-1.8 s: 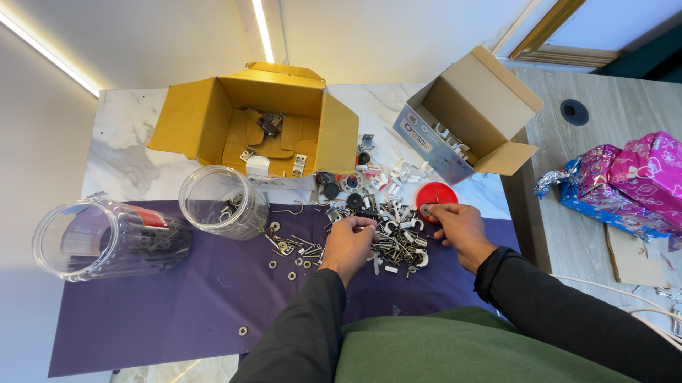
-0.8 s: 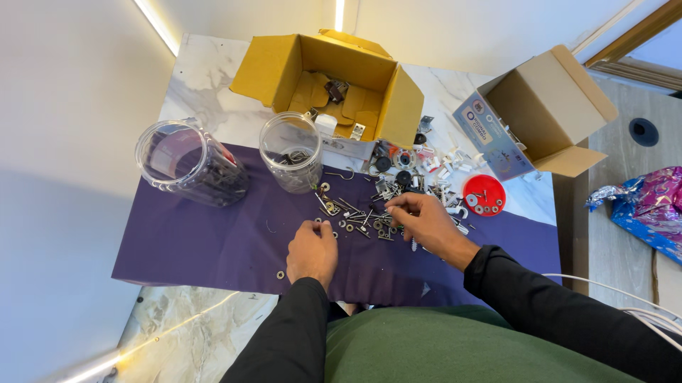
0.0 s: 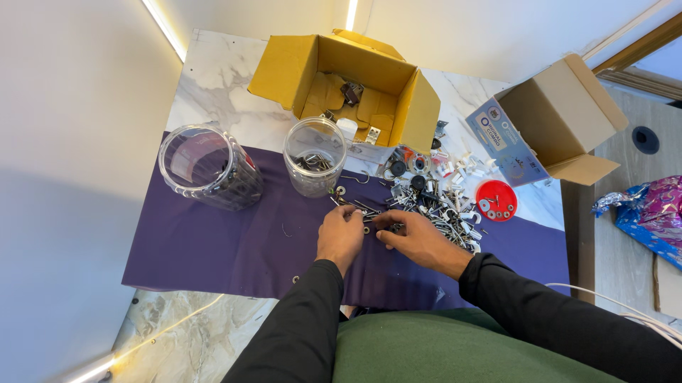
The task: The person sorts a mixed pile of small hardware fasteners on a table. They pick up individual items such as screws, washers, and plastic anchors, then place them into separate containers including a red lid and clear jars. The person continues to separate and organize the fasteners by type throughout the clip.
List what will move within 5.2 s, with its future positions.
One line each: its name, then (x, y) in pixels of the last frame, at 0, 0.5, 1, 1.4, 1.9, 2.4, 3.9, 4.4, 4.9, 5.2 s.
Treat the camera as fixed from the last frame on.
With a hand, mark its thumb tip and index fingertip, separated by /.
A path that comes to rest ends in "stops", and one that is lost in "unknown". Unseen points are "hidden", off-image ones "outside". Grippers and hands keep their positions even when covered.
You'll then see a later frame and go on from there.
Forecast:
metal washer: (340, 190) (348, 192) (357, 194) (355, 196) hidden hidden (502, 210) (497, 205) stops
left hand: (358, 210)/(352, 209) (369, 216)/(354, 202) (376, 221)/(364, 207) (374, 229)/(361, 214) (366, 220)/(360, 213) (396, 212)/(392, 208) (452, 207)/(451, 210) (443, 207)/(443, 209) (423, 214)/(423, 212) (412, 215)/(413, 215)
right hand: (380, 236)/(375, 223) (387, 225)/(383, 221) (391, 227)/(386, 223) (400, 235)/(396, 230) (404, 238)/(400, 234) (416, 228)/(410, 216) (500, 211)/(496, 216) (506, 205)/(499, 205) (459, 218)/(461, 205) (445, 226)/(452, 201)

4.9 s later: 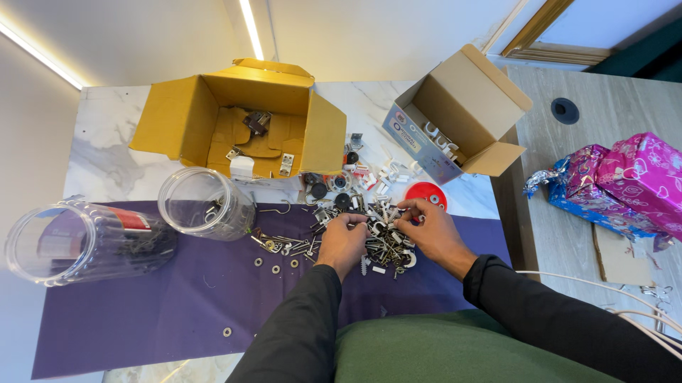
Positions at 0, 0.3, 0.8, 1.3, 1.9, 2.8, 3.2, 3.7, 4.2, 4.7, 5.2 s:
white plastic cable clip: hidden hidden (385, 220) (369, 218) (445, 156) hidden hidden hidden hidden hidden (452, 216)
left hand: (362, 226)/(365, 223) (352, 230)/(355, 228) (345, 235)/(349, 231) (366, 220)/(359, 208) (373, 218)/(376, 211) (393, 219)/(397, 214) (400, 210)/(405, 207) (399, 205)/(403, 203) (404, 207)/(407, 206) (398, 212)/(402, 210) (398, 212)/(403, 209)
right hand: (397, 223)/(400, 208) (384, 235)/(387, 208) (387, 227)/(385, 214) (373, 217)/(374, 214) (446, 161)/(447, 153) (446, 195)/(450, 207) (451, 201)/(457, 193) (453, 196)/(461, 186) (445, 212)/(447, 203) (448, 212)/(446, 192) (451, 221)/(446, 213)

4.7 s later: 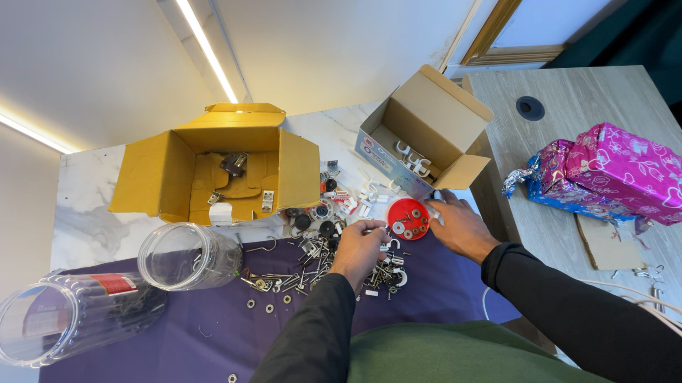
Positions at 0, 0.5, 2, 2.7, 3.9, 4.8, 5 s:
white plastic cable clip: hidden (436, 225) (396, 242) (375, 240) (407, 197) (423, 159) hidden
left hand: (380, 231)/(385, 227) (381, 231)/(386, 227) (370, 223)/(372, 227) (356, 221)/(385, 233) (365, 231)/(376, 226) stops
right hand: (431, 222)/(427, 202) (436, 230)/(430, 223) (386, 255)/(386, 251) (363, 251)/(366, 243) (411, 198)/(414, 189) (434, 166)/(437, 155) (417, 185)/(419, 164)

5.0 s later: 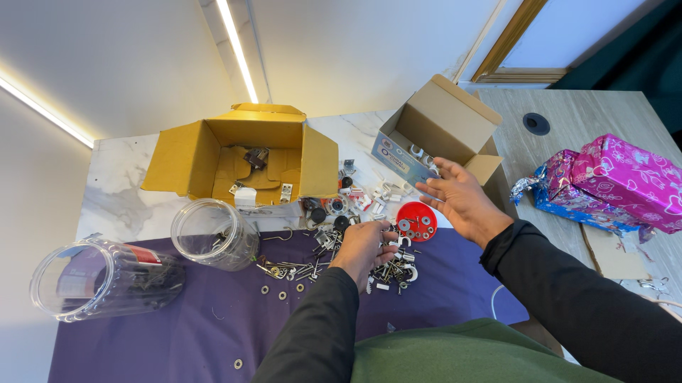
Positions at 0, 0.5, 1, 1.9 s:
white plastic cable clip: hidden (380, 239) (381, 209) (431, 171)
left hand: (384, 223)/(389, 226) (378, 221)/(391, 220) (354, 174)/(377, 194) (355, 199)/(373, 214)
right hand: (430, 179)/(433, 162) (425, 191)/(425, 188) (379, 219)/(381, 209) (434, 177)/(436, 169)

